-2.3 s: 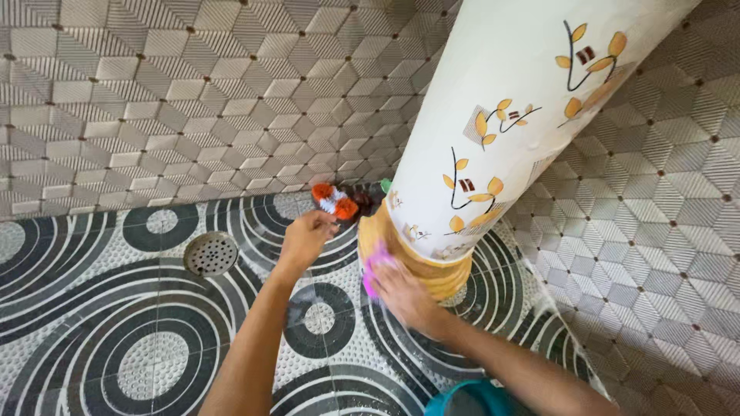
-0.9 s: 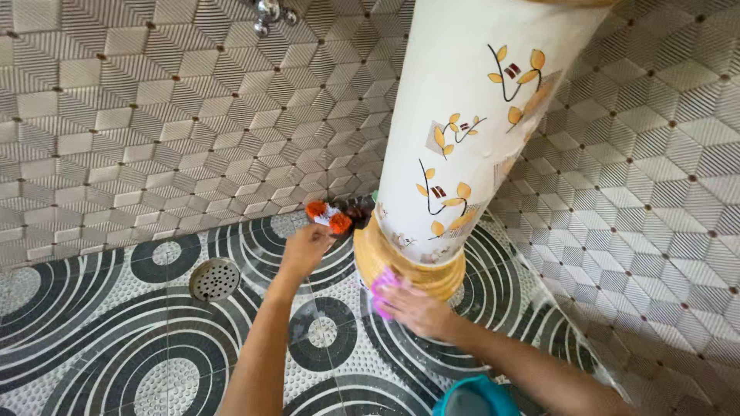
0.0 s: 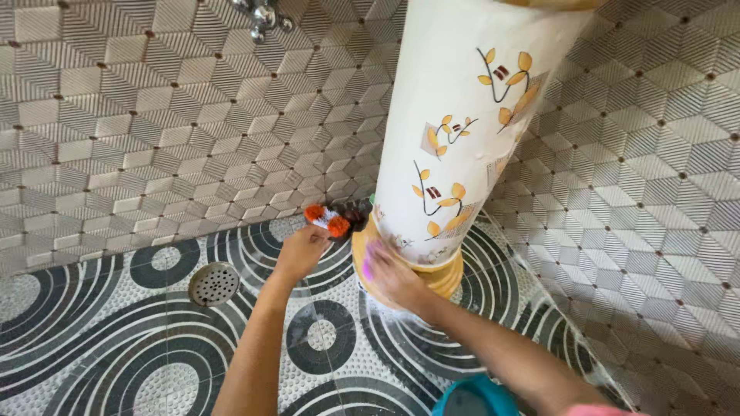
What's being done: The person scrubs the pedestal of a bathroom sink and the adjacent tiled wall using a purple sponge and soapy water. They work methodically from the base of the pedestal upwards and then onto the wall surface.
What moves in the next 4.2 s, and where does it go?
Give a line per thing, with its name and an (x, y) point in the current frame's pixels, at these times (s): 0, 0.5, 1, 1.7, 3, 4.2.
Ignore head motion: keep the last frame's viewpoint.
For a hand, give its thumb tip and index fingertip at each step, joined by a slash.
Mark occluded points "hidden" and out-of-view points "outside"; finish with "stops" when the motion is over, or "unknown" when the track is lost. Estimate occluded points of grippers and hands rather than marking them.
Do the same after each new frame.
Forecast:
purple sponge: (371, 259) (377, 283) (419, 151) (394, 232) (411, 255) (461, 209)
left hand: (326, 243)/(322, 236) (328, 237)/(329, 231) (348, 224)/(350, 217) (325, 166)/(333, 156) (307, 162)/(318, 154) (441, 160)/(399, 142)
right hand: (380, 282)/(369, 263) (387, 304)/(368, 293) (427, 189)/(402, 160) (397, 235)/(390, 221) (421, 244)/(393, 242) (485, 188)/(458, 186)

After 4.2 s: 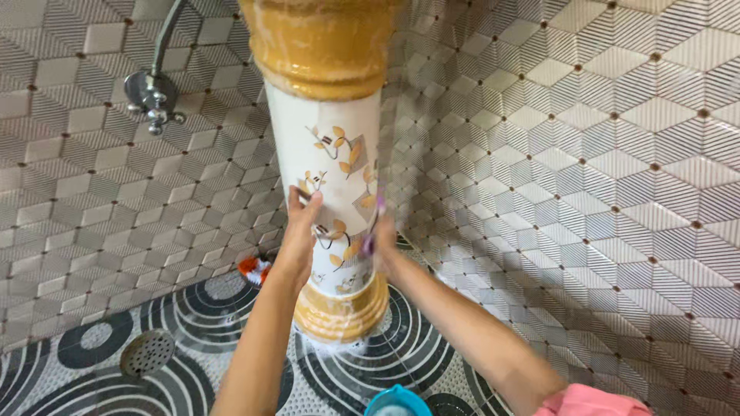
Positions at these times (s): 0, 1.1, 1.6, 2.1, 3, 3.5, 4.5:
purple sponge: (373, 225) (268, 64) (236, 54) outside (399, 71) (375, 151) (370, 181)
left hand: (316, 195)/(296, 185) (166, 166)/(203, 152) (161, 169)/(185, 158) (170, 175)/(194, 160) (196, 178)/(221, 159) (245, 175)/(265, 157) (245, 191)/(264, 178)
right hand: (388, 204)/(368, 207) (271, 124)/(241, 53) (240, 96)/(220, 61) (198, 23)/outside outside (393, 96)/(401, 89) (394, 148)/(377, 148)

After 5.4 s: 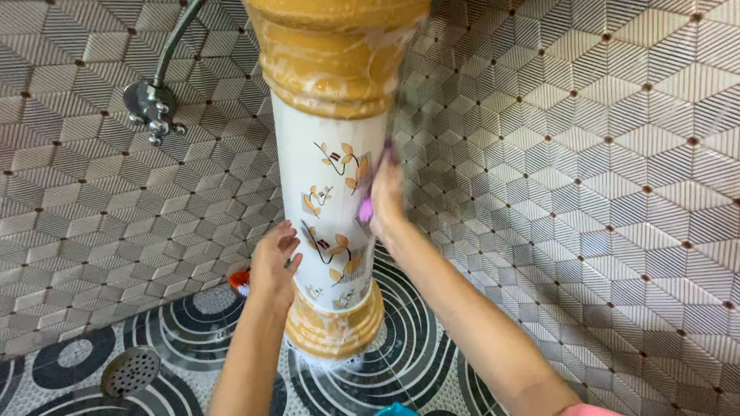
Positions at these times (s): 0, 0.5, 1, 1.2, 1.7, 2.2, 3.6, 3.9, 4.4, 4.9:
purple sponge: (371, 196) (367, 251) (384, 217) (353, 210) (329, 294) (380, 391) (491, 238) (487, 167) (475, 270) (443, 112)
teal plastic mug: (395, 410) (395, 410) (395, 410) (395, 410) (395, 410) (395, 410) (465, 394) (457, 379) stops
left hand: (287, 231)/(290, 222) (300, 214)/(298, 214) (287, 223)/(295, 218) (260, 206)/(276, 197) (228, 225)/(237, 210) (344, 367)/(344, 375) (426, 361)/(409, 351) (433, 236)/(425, 240) (426, 200)/(430, 198) (423, 202)/(422, 195)
right hand: (390, 158)/(381, 160) (379, 229)/(371, 239) (377, 213)/(380, 207) (319, 232)/(355, 208) (342, 319)/(315, 314) (377, 392)/(363, 369) (504, 246)/(494, 229) (493, 194)/(493, 172) (485, 280)/(465, 255) (438, 153)/(452, 115)

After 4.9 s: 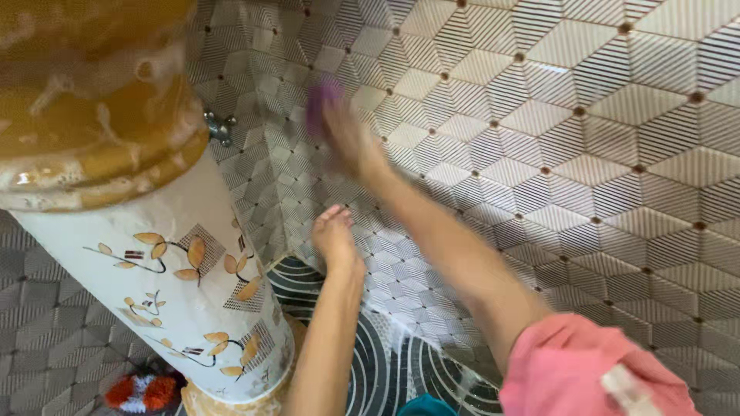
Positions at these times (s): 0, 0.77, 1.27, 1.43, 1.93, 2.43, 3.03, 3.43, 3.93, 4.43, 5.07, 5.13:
purple sponge: (324, 107) (321, 203) (420, 173) (438, 173) (437, 155) (391, 155) (365, 178) (312, 151) (392, 137) (418, 282) (431, 310) (418, 258)
left hand: (339, 214)/(337, 207) (313, 241)/(317, 235) (321, 239)/(321, 233) (328, 239)/(331, 228) (334, 235)/(338, 231) (328, 231)/(335, 233) (323, 225)/(326, 219) (321, 233)/(321, 221) (320, 235)/(322, 229) (320, 237)/(324, 232) (338, 250)/(340, 252) (340, 251)/(343, 253)
right hand: (336, 157)/(335, 109) (329, 232)/(316, 205) (429, 210)/(423, 191) (450, 206)/(447, 188) (441, 203)/(435, 182) (405, 177)/(403, 157) (384, 205)/(371, 185) (325, 170)/(303, 155) (410, 175)/(402, 156) (432, 302)/(411, 279) (440, 290)/(430, 275) (439, 259)/(433, 242)

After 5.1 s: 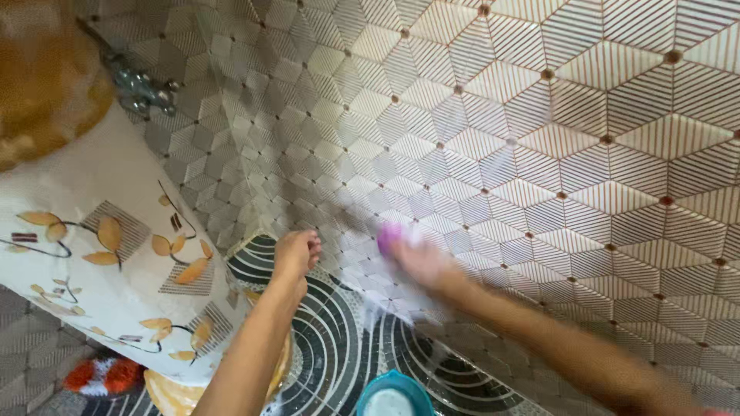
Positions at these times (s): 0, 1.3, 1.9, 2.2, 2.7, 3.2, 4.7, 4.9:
purple sponge: (391, 239) (337, 221) (354, 268) (359, 62) (349, 140) (299, 185) (424, 303) (408, 212)
left hand: (312, 234)/(315, 235) (298, 237)/(299, 225) (302, 234)/(306, 227) (302, 235)/(304, 227) (289, 222)/(292, 212) (291, 228)/(296, 218) (310, 236)/(315, 228) (312, 237)/(318, 230)
right hand: (413, 239)/(407, 222) (336, 228)/(327, 211) (347, 266)/(332, 250) (364, 126)/(359, 96) (365, 172)/(357, 148) (306, 208)/(291, 187) (428, 296)/(420, 280) (436, 232)/(427, 213)

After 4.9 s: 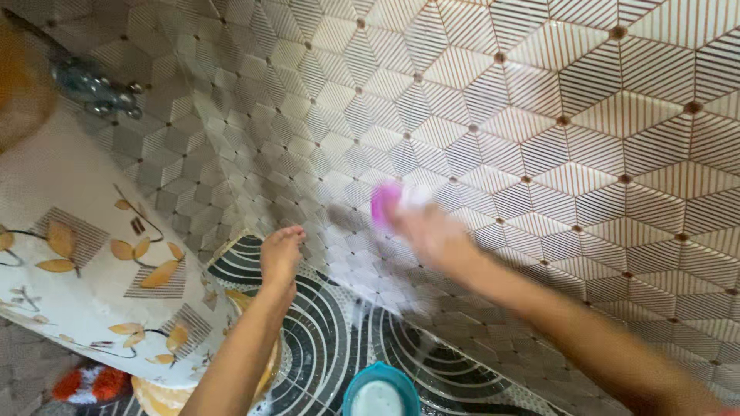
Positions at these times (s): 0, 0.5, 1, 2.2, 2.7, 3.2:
purple sponge: (388, 206) (396, 294) (375, 256) (353, 3) (326, 210) (311, 224)
left hand: (295, 235)/(302, 227) (305, 228)/(310, 222) (297, 224)/(302, 218) (296, 197)/(303, 190) (297, 195)/(303, 188) (289, 199)/(295, 194)
right hand: (417, 226)/(407, 207) (395, 295)/(389, 272) (385, 263)/(373, 242) (358, 87)/(353, 52) (344, 217)/(322, 200) (313, 236)/(303, 215)

